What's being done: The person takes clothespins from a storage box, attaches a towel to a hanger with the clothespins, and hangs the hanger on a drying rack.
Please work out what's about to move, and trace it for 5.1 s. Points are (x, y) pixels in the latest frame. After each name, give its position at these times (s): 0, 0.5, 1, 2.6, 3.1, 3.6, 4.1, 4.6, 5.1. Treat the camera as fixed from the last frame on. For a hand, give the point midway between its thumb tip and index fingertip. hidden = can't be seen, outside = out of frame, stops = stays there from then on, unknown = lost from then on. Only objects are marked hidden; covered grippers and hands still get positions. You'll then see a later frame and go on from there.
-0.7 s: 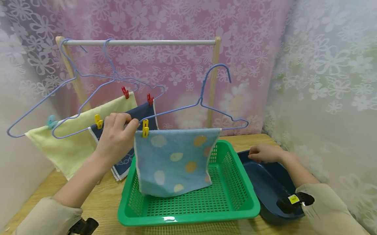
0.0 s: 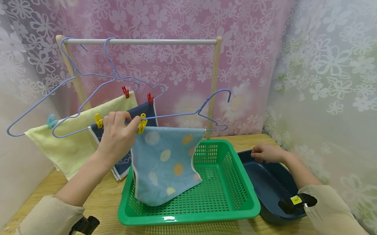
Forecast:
blue wire hanger: (198, 112) (194, 108) (190, 116) (179, 92) (179, 94) (179, 96) (179, 96) (180, 97) (182, 97)
light blue polka-dot towel: (166, 163) (164, 168) (161, 171) (181, 161) (179, 164) stops
yellow clothespin: (143, 124) (142, 130) (141, 132) (141, 127) stops
red clothespin: hidden hidden hidden hidden hidden hidden (254, 171) (250, 163) (254, 160)
left hand: (141, 121) (141, 120) (136, 118) (128, 116) (129, 117) stops

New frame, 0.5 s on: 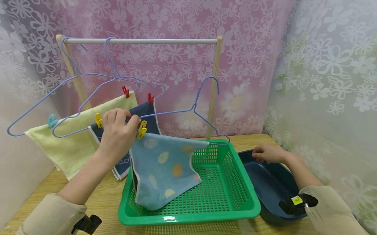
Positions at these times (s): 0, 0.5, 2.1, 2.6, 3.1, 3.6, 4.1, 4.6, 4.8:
blue wire hanger: (194, 108) (190, 116) (179, 92) (179, 94) (179, 95) (179, 96) (180, 96) stops
light blue polka-dot towel: (164, 168) (161, 171) (181, 161) (180, 164) stops
red clothespin: hidden hidden hidden hidden hidden (255, 171) (250, 163) (254, 160) (253, 158)
left hand: (141, 120) (136, 118) (128, 116) (129, 117) (129, 118) (129, 118) stops

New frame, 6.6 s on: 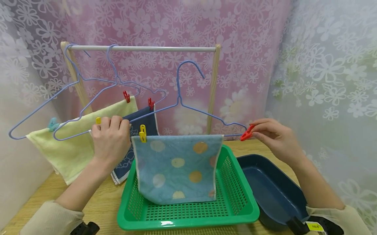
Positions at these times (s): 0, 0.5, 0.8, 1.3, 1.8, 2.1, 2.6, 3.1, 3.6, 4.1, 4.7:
blue wire hanger: (179, 101) (180, 101) (180, 102) (182, 101) (181, 101) (180, 100) (178, 98) (166, 89) (154, 79) (139, 63) (133, 53)
light blue polka-dot towel: (177, 167) (178, 167) (178, 168) (178, 168) (179, 168) (179, 168) (177, 165) (169, 157) (160, 149) (149, 136) (141, 128)
yellow clothespin: (143, 134) (143, 133) (143, 133) (143, 134) (143, 134) (143, 134) (142, 132) (131, 127) (120, 119) (108, 107) (101, 96)
red clothespin: (247, 134) (230, 134) (228, 134) (223, 136) (222, 138) (221, 135) (219, 130) (209, 118) (197, 108) (183, 91) (174, 82)
left hand: (131, 123) (131, 123) (131, 123) (131, 123) (131, 123) (131, 123) (129, 122) (116, 117) (101, 111) (84, 100) (77, 88)
right hand: (256, 135) (239, 135) (236, 133) (230, 134) (227, 137) (226, 137) (229, 131) (238, 122) (223, 123) (214, 118) (213, 118)

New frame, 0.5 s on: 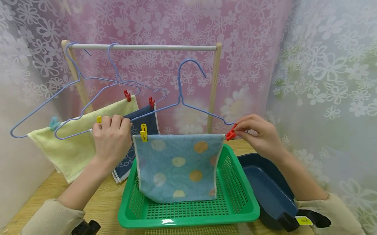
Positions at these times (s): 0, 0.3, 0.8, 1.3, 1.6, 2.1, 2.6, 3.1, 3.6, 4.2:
blue wire hanger: (180, 101) (181, 101) (182, 100) (182, 100) (181, 99) (179, 97) (167, 88) (154, 79) (140, 62) (133, 52)
light blue polka-dot towel: (178, 166) (178, 167) (179, 167) (179, 167) (180, 167) (178, 164) (170, 156) (160, 148) (149, 135) (141, 127)
yellow clothespin: (144, 133) (144, 132) (144, 133) (144, 133) (144, 133) (143, 131) (132, 126) (121, 119) (109, 106) (102, 95)
red clothespin: (231, 133) (229, 133) (224, 135) (223, 137) (222, 134) (219, 129) (210, 118) (198, 107) (184, 90) (174, 82)
left hand: (132, 122) (132, 122) (132, 122) (132, 122) (132, 122) (129, 121) (117, 116) (102, 110) (85, 100) (78, 87)
right hand: (240, 134) (237, 132) (231, 133) (228, 137) (226, 136) (230, 130) (239, 121) (224, 122) (214, 117) (213, 117)

